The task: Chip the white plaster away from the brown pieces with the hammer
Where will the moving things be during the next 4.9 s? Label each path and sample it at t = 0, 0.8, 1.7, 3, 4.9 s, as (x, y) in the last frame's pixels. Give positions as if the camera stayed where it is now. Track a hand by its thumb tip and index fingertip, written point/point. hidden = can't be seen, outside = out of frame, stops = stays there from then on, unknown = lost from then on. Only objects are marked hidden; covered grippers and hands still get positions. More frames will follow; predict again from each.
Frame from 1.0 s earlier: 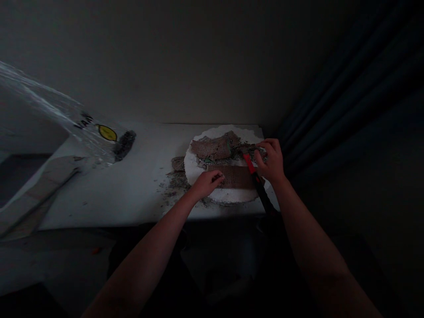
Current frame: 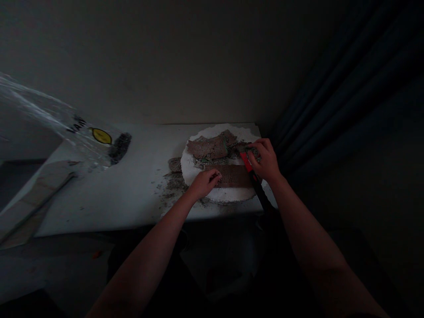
hammer with red and black handle: (251, 172) (251, 172) (251, 172) (247, 196) (241, 203)
left hand: (220, 177)/(220, 180) (221, 177)/(220, 181) (222, 179)/(219, 182) (223, 180)/(223, 180) (221, 189)/(221, 169)
right hand: (249, 153)/(247, 148) (248, 154)/(246, 148) (247, 175)/(249, 160) (245, 208)/(244, 202) (235, 218)/(233, 208)

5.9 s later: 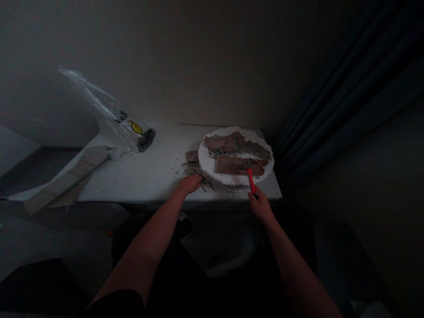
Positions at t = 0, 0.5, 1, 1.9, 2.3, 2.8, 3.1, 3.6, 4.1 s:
hammer with red and black handle: (250, 185) (252, 186) (252, 187) (253, 188) (253, 187) (253, 187) (253, 187) (264, 181) (249, 182)
left hand: (200, 184)/(201, 183) (199, 175)/(198, 175) (218, 162)/(218, 162) (232, 168)/(233, 166) stops

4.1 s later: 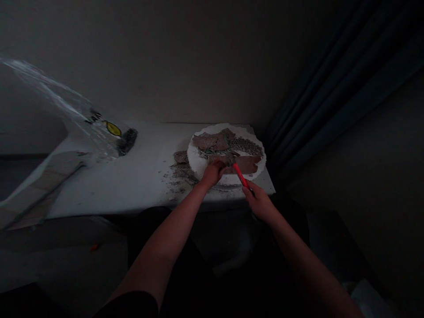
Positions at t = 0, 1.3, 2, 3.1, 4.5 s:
left hand: (226, 167)/(226, 168) (226, 168)/(225, 170) (226, 169)/(225, 170) (206, 162)/(209, 155) (223, 166)/(224, 166)

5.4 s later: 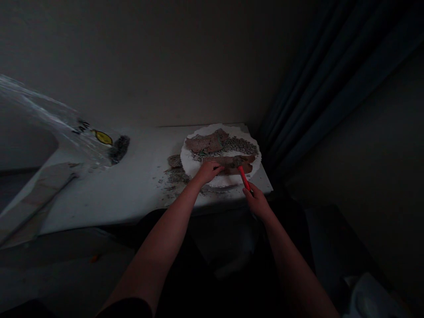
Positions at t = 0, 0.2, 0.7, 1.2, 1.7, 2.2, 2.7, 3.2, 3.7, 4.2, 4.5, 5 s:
hammer with red and black handle: (246, 184) (246, 184) (247, 181) (240, 184) (239, 183) (240, 182) (240, 185) (235, 186) (242, 186) stops
left hand: (224, 168)/(218, 175) (224, 168)/(220, 174) (225, 169)/(223, 173) (226, 169)/(223, 173) (225, 171)/(223, 171) (224, 171)/(220, 172) (223, 173)/(221, 170) (217, 169)/(220, 160) (190, 156)/(189, 149) (197, 182)/(194, 177) (197, 185)/(195, 181) (202, 168)/(201, 169)
right hand: (244, 189)/(241, 184) (244, 189)/(241, 184) (245, 187)/(241, 180) (237, 191)/(233, 186) (237, 190)/(233, 185) (237, 191)/(233, 185) (237, 192)/(233, 188) (235, 194)/(232, 190) (240, 193)/(237, 189) (243, 191)/(241, 187) stops

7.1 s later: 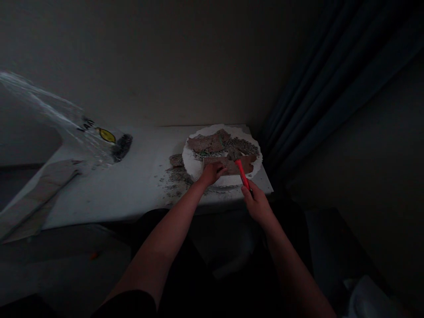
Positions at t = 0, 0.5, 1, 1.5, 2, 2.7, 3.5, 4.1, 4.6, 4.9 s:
hammer with red and black handle: (245, 181) (241, 184) (239, 183) (241, 182) (238, 186) (241, 187) (244, 187) (242, 187) (248, 185) (248, 185)
left hand: (227, 169)/(225, 172) (227, 170)/(225, 172) (227, 170)/(224, 173) (227, 175)/(225, 170) (220, 169)/(223, 162) (177, 165)/(175, 162) (193, 189)/(191, 186) (222, 170)/(223, 169) (226, 163)/(224, 168) (227, 166)/(225, 171)

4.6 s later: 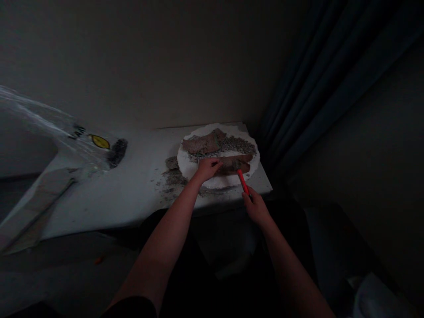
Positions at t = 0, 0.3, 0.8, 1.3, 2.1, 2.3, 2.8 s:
left hand: (222, 163)/(220, 169) (223, 167)/(221, 172) (223, 167)/(220, 173) (223, 168)/(220, 173) (225, 170)/(222, 173) stops

